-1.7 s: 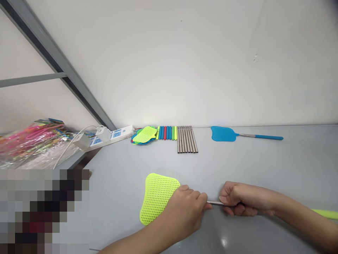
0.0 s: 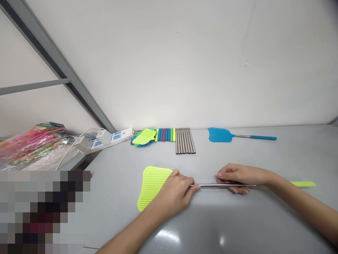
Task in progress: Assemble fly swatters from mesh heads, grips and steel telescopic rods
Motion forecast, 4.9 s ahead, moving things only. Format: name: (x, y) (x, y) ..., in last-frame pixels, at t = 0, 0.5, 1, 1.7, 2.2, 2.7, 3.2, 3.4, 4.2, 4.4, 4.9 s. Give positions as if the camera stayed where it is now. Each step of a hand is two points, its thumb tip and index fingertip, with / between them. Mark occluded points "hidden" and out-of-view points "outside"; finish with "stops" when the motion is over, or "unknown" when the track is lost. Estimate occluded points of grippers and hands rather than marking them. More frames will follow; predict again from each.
neon yellow telescopic fly swatter: (210, 186) (209, 181) (210, 181) (211, 186) (211, 192) (212, 195) (212, 197) (212, 197) (210, 193) (211, 190) (211, 181)
left hand: (197, 185)/(191, 195) (194, 180)/(185, 189) (193, 183)/(182, 192) (197, 188)/(187, 198) (200, 195)/(189, 202) (202, 197)/(191, 204) (203, 199)/(192, 205) (203, 199)/(192, 206) (202, 194)/(201, 199) (202, 194)/(200, 196) (197, 184)/(199, 181)
right hand: (218, 176)/(226, 190) (221, 171)/(226, 184) (223, 169)/(227, 183) (225, 183)/(239, 194) (222, 190)/(236, 201) (218, 192)/(233, 206) (216, 194)/(231, 209) (215, 193)/(230, 209) (217, 189)/(225, 206) (216, 187)/(225, 204) (219, 179)/(227, 194)

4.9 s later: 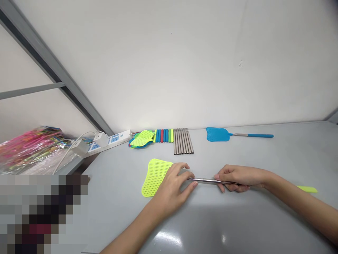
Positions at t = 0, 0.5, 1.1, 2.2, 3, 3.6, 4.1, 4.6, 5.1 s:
neon yellow telescopic fly swatter: (209, 181) (209, 181) (210, 180) (214, 173) (214, 175) (212, 175) (213, 171) (214, 172) (216, 174)
left hand: (195, 184)/(197, 181) (193, 181)/(196, 180) (192, 179)/(194, 178) (174, 163)/(167, 154) (170, 158)/(170, 161) (169, 157)/(168, 159) (166, 154)/(165, 158) (168, 157)/(166, 161) (168, 158)/(165, 162)
right hand: (216, 178)/(225, 193) (216, 177)/(224, 193) (216, 177)/(225, 193) (222, 174)/(227, 185) (223, 175)/(229, 186) (223, 178)/(219, 181) (222, 174)/(229, 180) (221, 174)/(230, 182) (222, 175)/(232, 184)

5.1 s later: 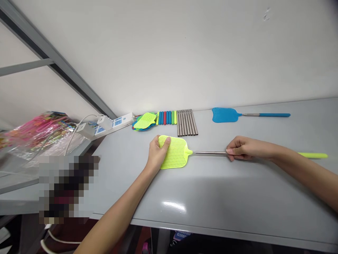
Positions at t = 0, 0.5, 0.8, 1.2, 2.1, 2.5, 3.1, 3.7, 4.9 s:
left hand: (170, 138)/(168, 143) (172, 139)/(169, 144) (172, 139)/(169, 144) (172, 138)/(170, 142) (171, 138)/(170, 142) (171, 138)/(170, 141) (173, 139)/(171, 142) (174, 140)/(173, 145) (177, 142)/(176, 146)
right hand: (226, 155)/(235, 163) (225, 153)/(237, 162) (225, 153)/(237, 161) (224, 155)/(225, 160) (222, 156)/(227, 160) (223, 156)/(230, 159) (222, 158)/(234, 163) (222, 157)/(235, 164) (220, 158)/(234, 166)

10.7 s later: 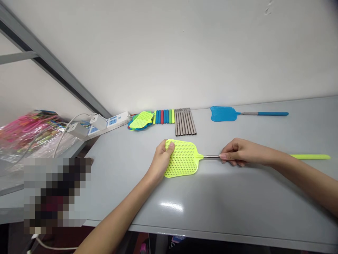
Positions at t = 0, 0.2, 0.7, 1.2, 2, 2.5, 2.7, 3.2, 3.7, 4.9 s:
neon yellow telescopic fly swatter: (217, 157) (216, 160) (216, 163) (216, 165) (215, 166) (215, 167) (215, 167) (216, 167) (216, 164) (218, 158)
left hand: (177, 142)/(177, 147) (177, 142)/(176, 148) (178, 144)/(175, 151) (178, 145)/(177, 151) (179, 146)/(178, 152) (181, 147)/(178, 153) (181, 146)/(179, 153) (183, 146)/(180, 153) (182, 145)/(181, 150) (176, 142)/(175, 148)
right hand: (221, 160)/(229, 166) (220, 162)/(230, 169) (219, 164)/(227, 174) (218, 166)/(226, 177) (218, 167)/(227, 177) (216, 165)/(227, 176) (216, 165)/(227, 176) (216, 166)/(227, 175) (215, 162)/(222, 176) (223, 158)/(232, 168)

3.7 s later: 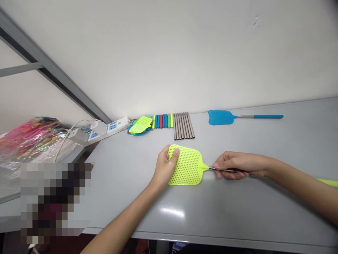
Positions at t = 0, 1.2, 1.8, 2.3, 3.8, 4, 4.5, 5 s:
neon yellow telescopic fly swatter: (214, 168) (217, 162) (216, 164) (216, 164) (215, 165) (214, 164) (214, 157) (212, 152)
left hand: (181, 149)/(180, 154) (175, 147)/(175, 153) (177, 147)/(177, 153) (177, 147)/(177, 152) (175, 145)/(176, 151) (174, 146)/(176, 152) (166, 141)/(164, 150) (160, 138)/(160, 146)
right hand: (213, 166)/(221, 180) (221, 162)/(230, 171) (219, 164)/(228, 175) (219, 164)/(227, 175) (219, 163)/(223, 174) (219, 162)/(222, 175) (224, 155)/(229, 166) (233, 151)/(236, 159)

